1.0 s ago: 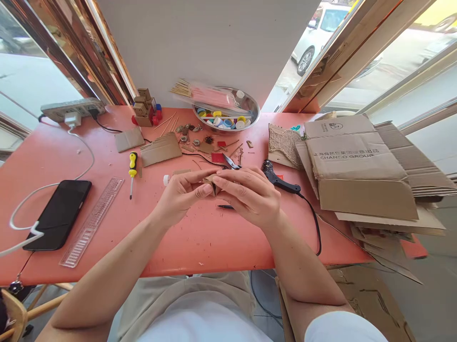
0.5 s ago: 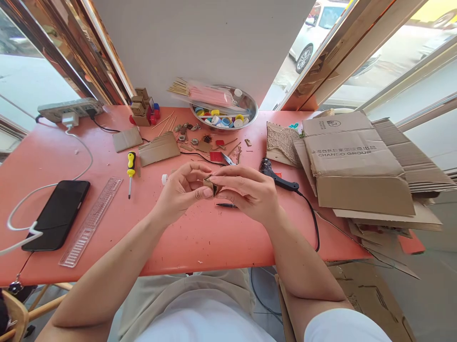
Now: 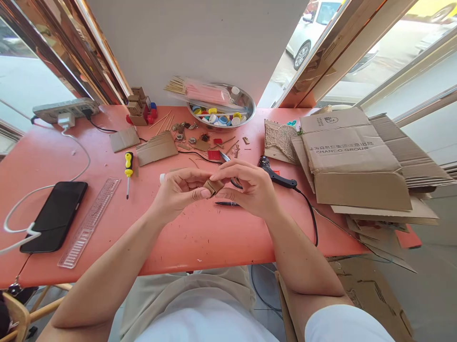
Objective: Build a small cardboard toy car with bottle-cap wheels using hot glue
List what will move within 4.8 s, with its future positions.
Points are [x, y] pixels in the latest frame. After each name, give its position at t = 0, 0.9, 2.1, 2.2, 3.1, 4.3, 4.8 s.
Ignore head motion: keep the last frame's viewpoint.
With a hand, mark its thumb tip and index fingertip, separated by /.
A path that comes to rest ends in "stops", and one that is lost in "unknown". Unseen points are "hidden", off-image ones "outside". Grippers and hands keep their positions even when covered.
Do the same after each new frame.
small folded cardboard piece: [213, 186] [212, 183] [212, 180] [212, 178] [213, 182] [206, 179] [210, 176]
left hand: [217, 191]/[218, 180] [215, 179]/[220, 178] [212, 175]/[214, 173] [212, 175]/[212, 173] [214, 176]/[214, 182] [206, 165]/[201, 171] [205, 165]/[203, 173]
right hand: [214, 195]/[206, 185] [211, 185]/[206, 181] [206, 183]/[197, 172] [207, 181]/[198, 172] [203, 181]/[199, 177] [201, 184]/[196, 174] [205, 183]/[198, 173]

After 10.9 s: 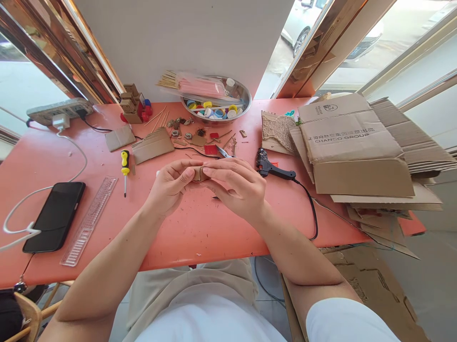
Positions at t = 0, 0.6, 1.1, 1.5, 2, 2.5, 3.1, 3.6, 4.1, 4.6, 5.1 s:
left hand: [198, 168]/[202, 167] [198, 168]/[200, 165] [200, 167]/[204, 160] [203, 170]/[203, 159] [201, 168]/[202, 158] [205, 169]/[208, 163] [208, 168]/[211, 176] [201, 167]/[206, 175] [204, 165]/[200, 170] [203, 170]/[201, 176] [206, 171]/[212, 179]
right hand: [202, 179]/[195, 178] [201, 178]/[199, 179] [205, 172]/[199, 173] [202, 173]/[196, 170] [203, 171]/[197, 171] [204, 174]/[193, 171] [200, 174]/[188, 163] stops

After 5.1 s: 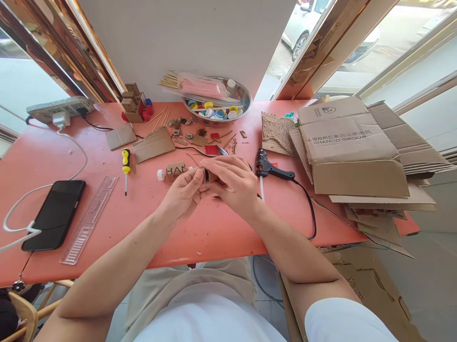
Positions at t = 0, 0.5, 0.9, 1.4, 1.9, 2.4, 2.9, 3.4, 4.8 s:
left hand: [208, 169]/[213, 178] [216, 172]/[212, 186] [215, 172]/[212, 182] [217, 176]/[215, 187] [218, 183]/[221, 172] [212, 173]/[212, 183] [213, 176]/[211, 189] [206, 172]/[210, 186] [208, 164]/[203, 173]
right hand: [206, 171]/[191, 165] [205, 175]/[195, 164] [209, 174]/[195, 164] [209, 178]/[196, 169] [210, 181]/[196, 175] [210, 175]/[198, 169] [210, 178]/[201, 172] [209, 175]/[197, 168] [202, 178]/[190, 163]

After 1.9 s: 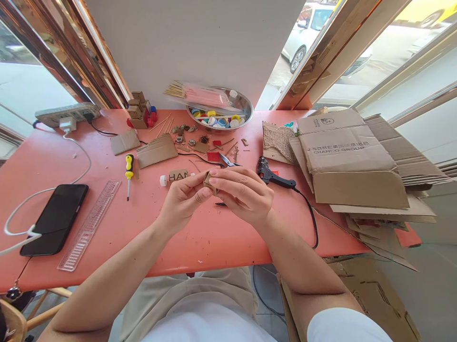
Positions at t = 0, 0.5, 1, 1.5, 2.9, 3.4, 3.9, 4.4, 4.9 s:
left hand: [222, 192]/[224, 180] [217, 181]/[215, 190] [218, 184]/[214, 196] [210, 180]/[213, 194] [211, 171]/[205, 180] [207, 169]/[207, 174] [205, 168]/[205, 172] [202, 170]/[202, 174] [204, 170]/[201, 175]
right hand: [214, 189]/[200, 183] [213, 182]/[202, 177] [214, 185]/[205, 179] [213, 183]/[201, 175] [205, 185]/[192, 169] [206, 183]/[204, 178] [206, 181]/[202, 179] [204, 178]/[198, 175] [207, 179]/[198, 182]

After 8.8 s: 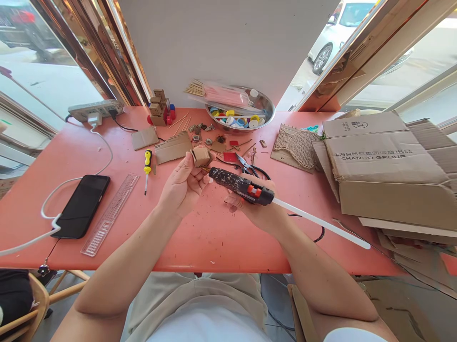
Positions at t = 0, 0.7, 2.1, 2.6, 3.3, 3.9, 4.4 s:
small folded cardboard piece: [201, 156] [199, 155] [212, 165] [232, 189] [234, 198] [236, 200] [220, 174]
black hot glue gun: [238, 186] [237, 187] [299, 169] [281, 185] [278, 190] [276, 190] [297, 164]
left hand: [190, 145]/[201, 140] [196, 142]/[203, 148] [212, 161]/[211, 153] [238, 194]/[232, 167] [243, 210]/[240, 174] [242, 210]/[242, 178] [219, 168]/[220, 157]
right hand: [213, 194]/[235, 199] [217, 194]/[241, 198] [292, 182]/[272, 190] [263, 199]/[281, 212] [261, 206]/[284, 215] [261, 206]/[276, 207] [274, 172]/[291, 171]

